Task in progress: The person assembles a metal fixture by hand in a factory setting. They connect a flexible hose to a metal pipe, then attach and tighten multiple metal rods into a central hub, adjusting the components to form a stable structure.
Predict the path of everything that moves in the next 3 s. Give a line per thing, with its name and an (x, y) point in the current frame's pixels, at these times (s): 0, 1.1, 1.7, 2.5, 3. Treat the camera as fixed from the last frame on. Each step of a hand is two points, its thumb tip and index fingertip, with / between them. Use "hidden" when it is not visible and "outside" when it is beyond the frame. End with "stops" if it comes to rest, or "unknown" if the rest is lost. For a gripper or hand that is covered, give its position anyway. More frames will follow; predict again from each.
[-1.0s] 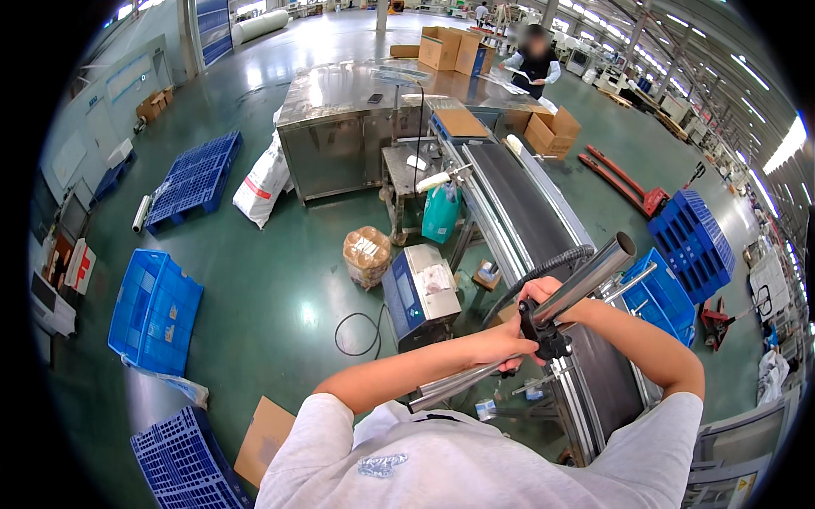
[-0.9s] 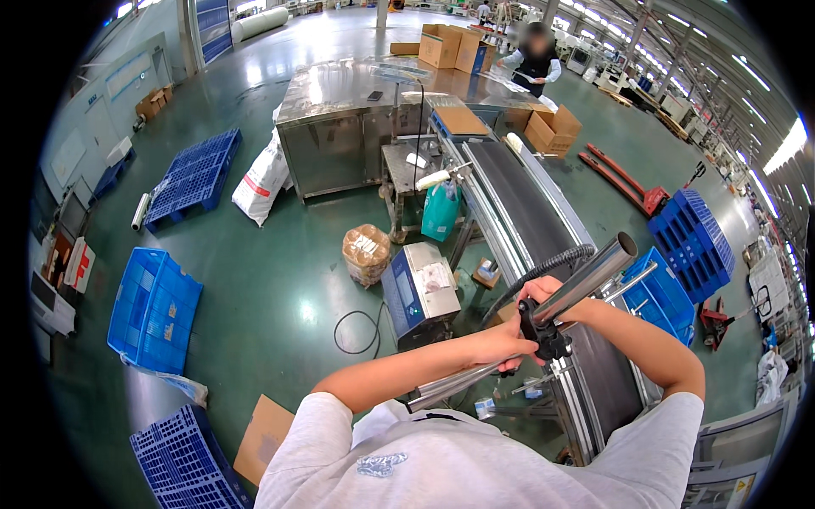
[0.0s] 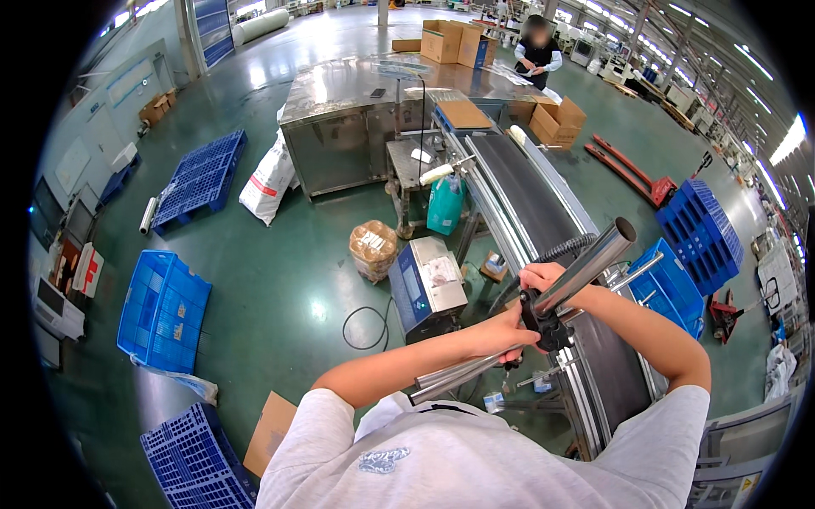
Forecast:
left hand: (539, 337)/(539, 314) (542, 337)/(540, 316) (540, 335)/(537, 315) (536, 335)/(529, 311) (410, 329)/(419, 328)
right hand: (523, 280)/(523, 285) (533, 267)/(536, 293) (529, 312)/(538, 301) (518, 304)/(534, 303) (657, 320)/(637, 334)

